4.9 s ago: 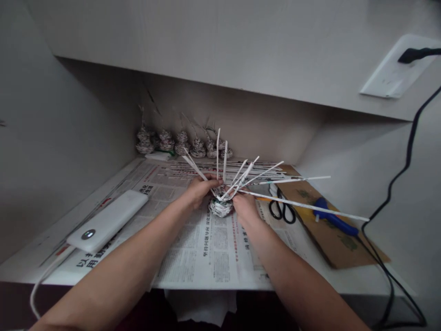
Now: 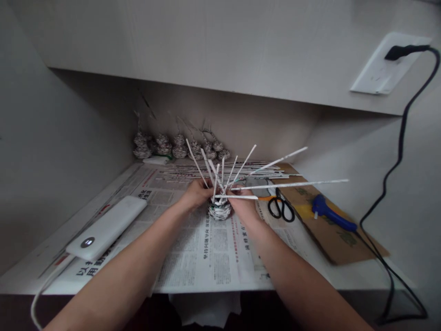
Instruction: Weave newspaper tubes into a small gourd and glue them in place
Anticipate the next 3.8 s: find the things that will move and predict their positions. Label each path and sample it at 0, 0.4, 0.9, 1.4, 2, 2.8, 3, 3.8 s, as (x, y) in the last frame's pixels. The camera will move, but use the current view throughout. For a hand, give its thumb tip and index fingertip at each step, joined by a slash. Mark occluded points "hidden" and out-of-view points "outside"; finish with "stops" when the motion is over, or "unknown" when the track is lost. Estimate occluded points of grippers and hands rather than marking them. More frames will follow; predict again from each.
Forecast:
left hand: (224, 191)/(218, 191) (225, 189)/(216, 191) (224, 190)/(218, 190) (231, 190)/(227, 189) (224, 192)/(227, 190) (226, 189)/(221, 185) (226, 191)/(222, 187) (226, 192)/(224, 189)

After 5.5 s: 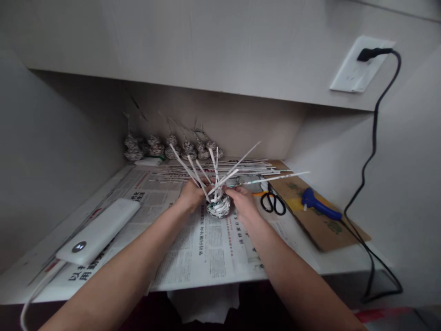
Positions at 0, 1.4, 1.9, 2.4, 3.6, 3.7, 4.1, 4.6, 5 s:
left hand: (220, 188)/(218, 184) (217, 191)/(218, 189) (217, 190)/(212, 193) unknown

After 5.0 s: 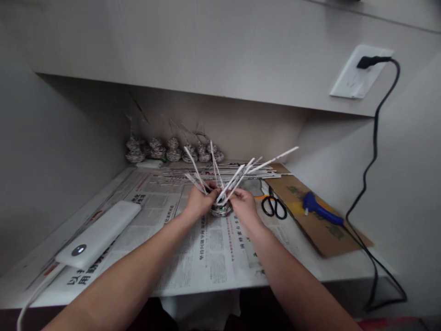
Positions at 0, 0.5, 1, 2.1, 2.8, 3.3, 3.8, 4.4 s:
partly woven newspaper gourd with protruding tubes: (221, 205) (221, 207) (229, 209) (225, 210) (222, 208) stops
left hand: (221, 190)/(220, 190) (223, 192)/(222, 192) (217, 210)/(226, 194) (226, 193)/(224, 193) (221, 193)/(219, 192) (222, 195)/(221, 192) (223, 192)/(219, 192) (223, 190)/(220, 191)
right hand: (226, 191)/(224, 195) (225, 191)/(228, 190) (230, 189)/(233, 190) (229, 190)/(231, 193) (226, 192)/(229, 196) (226, 190)/(228, 195) stops

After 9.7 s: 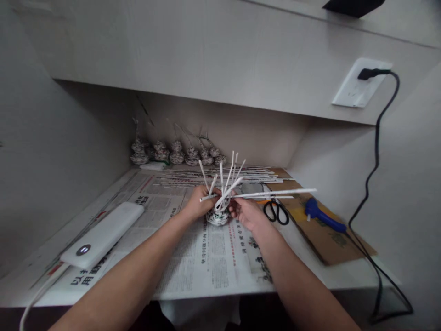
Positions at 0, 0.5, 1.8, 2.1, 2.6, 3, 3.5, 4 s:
left hand: (223, 199)/(225, 198) (220, 200)/(221, 198) (219, 199)/(214, 201) (221, 197)/(218, 201) (210, 207)/(219, 194) (217, 192)/(218, 199) (217, 203)/(220, 199) (223, 206)/(219, 201)

